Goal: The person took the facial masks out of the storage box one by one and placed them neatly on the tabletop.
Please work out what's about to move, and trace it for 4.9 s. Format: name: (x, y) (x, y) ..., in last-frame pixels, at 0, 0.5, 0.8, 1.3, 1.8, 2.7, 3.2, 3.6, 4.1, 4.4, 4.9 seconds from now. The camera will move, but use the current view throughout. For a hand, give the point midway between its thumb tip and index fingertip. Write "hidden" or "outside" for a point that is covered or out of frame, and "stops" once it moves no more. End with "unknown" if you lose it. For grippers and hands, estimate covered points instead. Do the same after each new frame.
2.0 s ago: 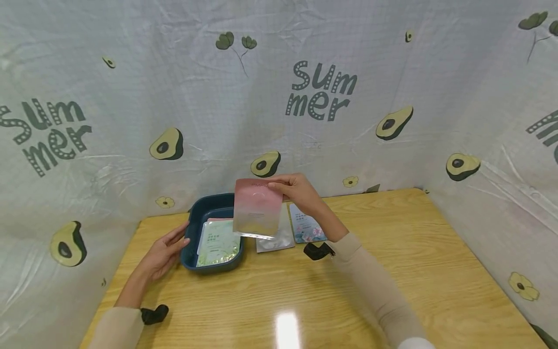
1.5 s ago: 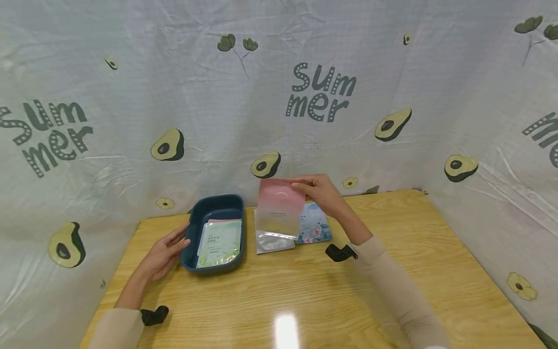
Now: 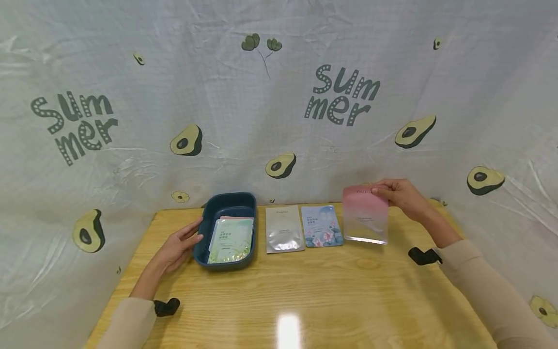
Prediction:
pink and silver facial mask packet: (365, 215) (366, 218) (364, 221) (362, 225) stops
right hand: (367, 190) (367, 195) (364, 200) (360, 203) (355, 203) (342, 199) (298, 199) (259, 192) (224, 197) (216, 208) (223, 217)

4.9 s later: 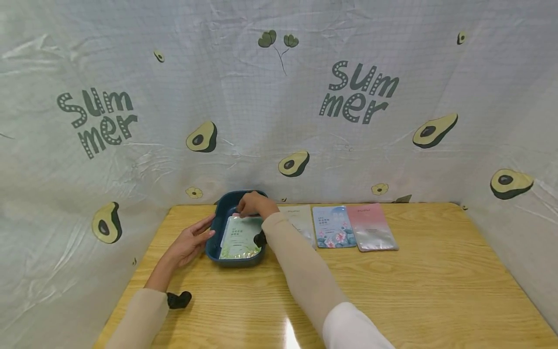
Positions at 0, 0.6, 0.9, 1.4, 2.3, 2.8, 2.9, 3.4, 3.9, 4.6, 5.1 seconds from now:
green facial mask packet: (242, 238) (240, 238) (240, 236) (238, 235) (236, 235) (239, 232) (239, 230) (243, 219) (257, 209) (297, 213) (319, 224)
right hand: (235, 214) (237, 215) (238, 213) (235, 212) (235, 214) (238, 208) (239, 206) (246, 194) (262, 184) (303, 187) (325, 198)

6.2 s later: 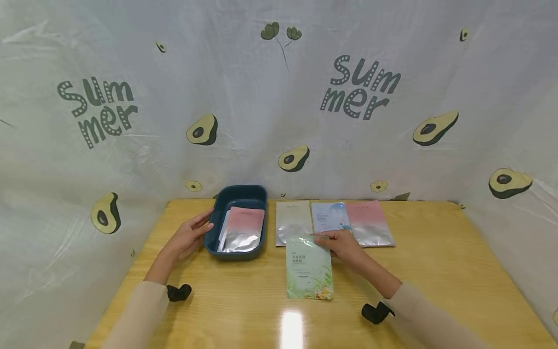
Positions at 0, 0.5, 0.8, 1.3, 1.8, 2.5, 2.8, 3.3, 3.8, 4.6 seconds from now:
green facial mask packet: (310, 268) (299, 273) (297, 272) stops
right hand: (308, 238) (299, 244) (297, 245) (304, 246) (302, 246) (274, 204) (244, 190) (235, 200) (237, 209) (236, 210)

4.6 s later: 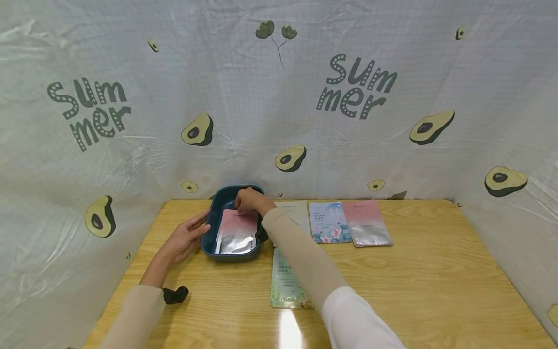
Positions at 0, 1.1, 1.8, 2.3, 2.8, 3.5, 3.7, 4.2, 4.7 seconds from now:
pink and silver facial mask packet: (238, 232) (236, 226) (233, 225) (232, 224) (237, 215) (241, 200) (245, 197) (270, 201) (292, 202)
right hand: (233, 210) (230, 206) (227, 201) (226, 200) (230, 191) (239, 176) (243, 173) (268, 175) (291, 177)

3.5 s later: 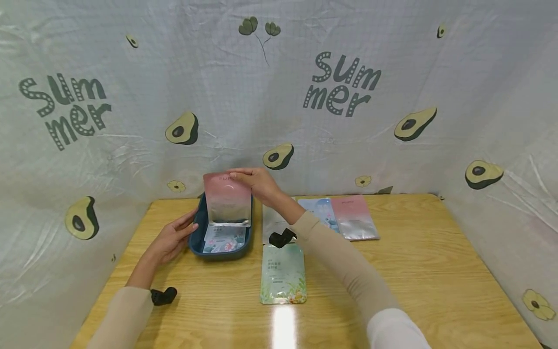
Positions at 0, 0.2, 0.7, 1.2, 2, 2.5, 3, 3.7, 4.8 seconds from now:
pink and silver facial mask packet: (228, 199) (232, 196) (257, 200) (280, 202) (313, 215) (334, 232) (333, 267) (325, 275) (325, 267)
right hand: (226, 175) (230, 172) (255, 173) (279, 175) (314, 191) (337, 207) (332, 235) (319, 242) (325, 239)

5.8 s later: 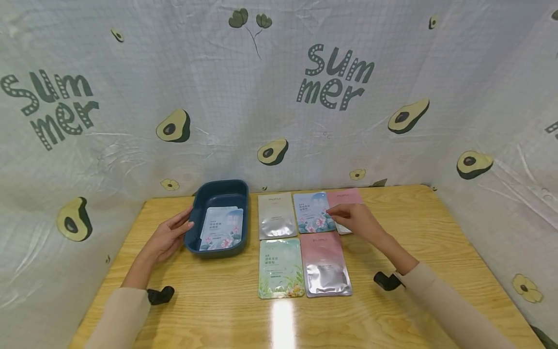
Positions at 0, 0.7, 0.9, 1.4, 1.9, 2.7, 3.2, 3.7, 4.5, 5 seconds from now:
right hand: (327, 215) (302, 190) (293, 189) (269, 188) (236, 192) (207, 198) (212, 214) (213, 219) (217, 214) (216, 209)

